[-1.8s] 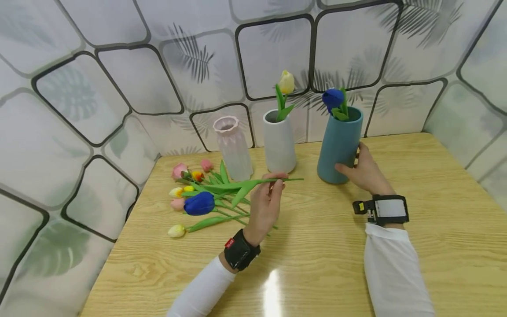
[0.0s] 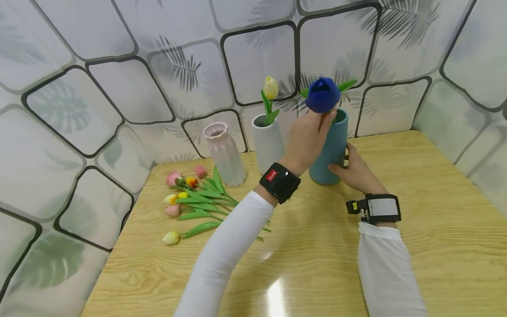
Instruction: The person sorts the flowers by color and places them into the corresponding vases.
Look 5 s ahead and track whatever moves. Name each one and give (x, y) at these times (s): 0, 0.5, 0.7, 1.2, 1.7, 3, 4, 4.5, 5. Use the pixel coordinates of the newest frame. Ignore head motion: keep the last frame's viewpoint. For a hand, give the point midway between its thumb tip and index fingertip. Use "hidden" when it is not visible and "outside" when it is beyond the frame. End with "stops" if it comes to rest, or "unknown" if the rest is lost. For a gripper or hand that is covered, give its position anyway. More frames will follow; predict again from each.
blue tulip: (323, 94) (322, 101) (328, 94) (340, 93) (338, 101) stops
left hand: (332, 112) (332, 122) (333, 121) (331, 123) (325, 139) (278, 182) (259, 181) (253, 181) (248, 190)

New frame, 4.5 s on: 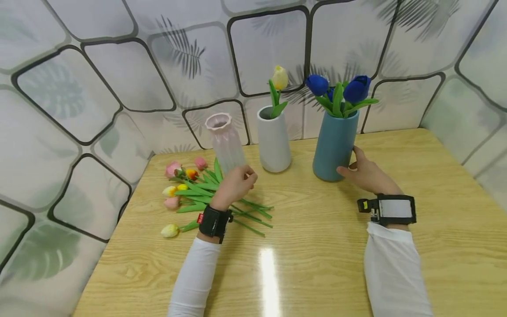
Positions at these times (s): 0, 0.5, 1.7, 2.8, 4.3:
orange-yellow tulip: (211, 185) (211, 185) (210, 183) (218, 180) (221, 177)
left hand: (256, 176) (250, 185) (244, 195) (257, 176) (251, 169)
right hand: (346, 155) (345, 156) (345, 158) (345, 157) (340, 177)

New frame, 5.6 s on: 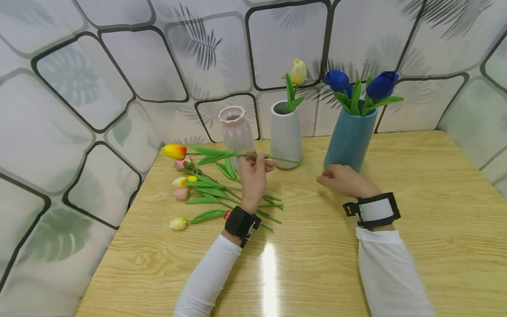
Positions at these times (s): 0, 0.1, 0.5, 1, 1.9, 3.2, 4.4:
orange-yellow tulip: (215, 154) (214, 155) (214, 157) (227, 175) (232, 106) (275, 92) (275, 92)
left hand: (259, 153) (259, 152) (261, 151) (269, 151) (264, 102) (273, 139) (249, 195)
right hand: (319, 179) (312, 176) (299, 171) (300, 163) (293, 136) (294, 143) (302, 150)

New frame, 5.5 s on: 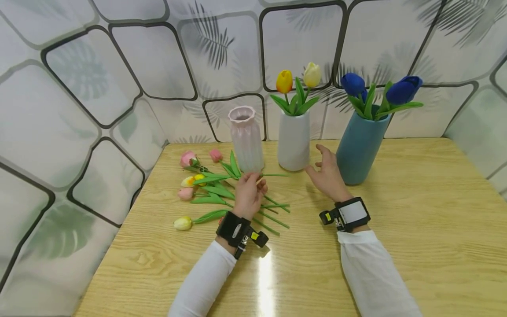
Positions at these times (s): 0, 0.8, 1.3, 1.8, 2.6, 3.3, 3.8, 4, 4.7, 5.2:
cream-white tulip: (219, 178) (219, 179) (222, 179) (224, 177) (220, 167) (211, 152) (226, 193) (236, 204) (255, 154) (289, 108)
left hand: (258, 171) (253, 175) (249, 175) (252, 175) (253, 168) (262, 160) (274, 160) (276, 159) (289, 114) (291, 115)

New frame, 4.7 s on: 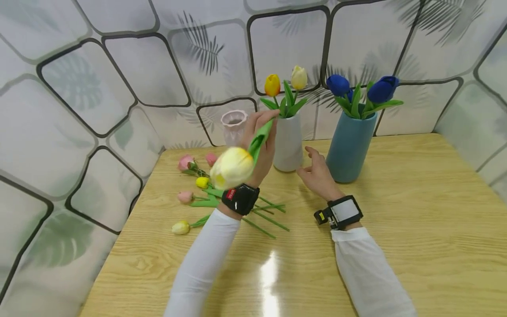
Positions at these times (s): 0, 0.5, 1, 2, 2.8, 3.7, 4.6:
cream-white tulip: (246, 156) (279, 110) (312, 95) (303, 88) (278, 99) stops
left hand: (277, 116) (280, 117) (288, 112) (288, 113) (284, 122) (291, 137) (238, 178)

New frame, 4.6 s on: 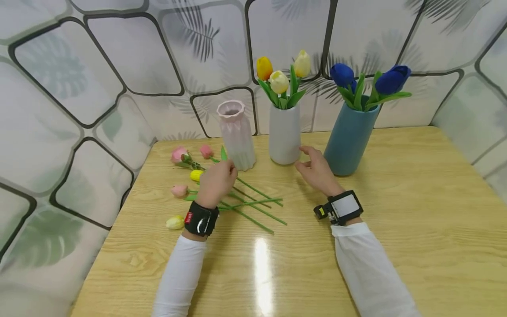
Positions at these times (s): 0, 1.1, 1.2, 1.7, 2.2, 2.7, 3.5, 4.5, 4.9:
pale yellow tulip: (181, 222) (205, 207) (208, 203) (216, 190) (209, 190) (208, 190) (205, 190) (193, 126) (251, 53)
left hand: (235, 172) (254, 190) (255, 190) (260, 176) (247, 178) (248, 177) (241, 180) (257, 114) (273, 91)
right hand: (298, 154) (297, 156) (297, 156) (297, 155) (298, 154) (297, 149) (289, 131) stops

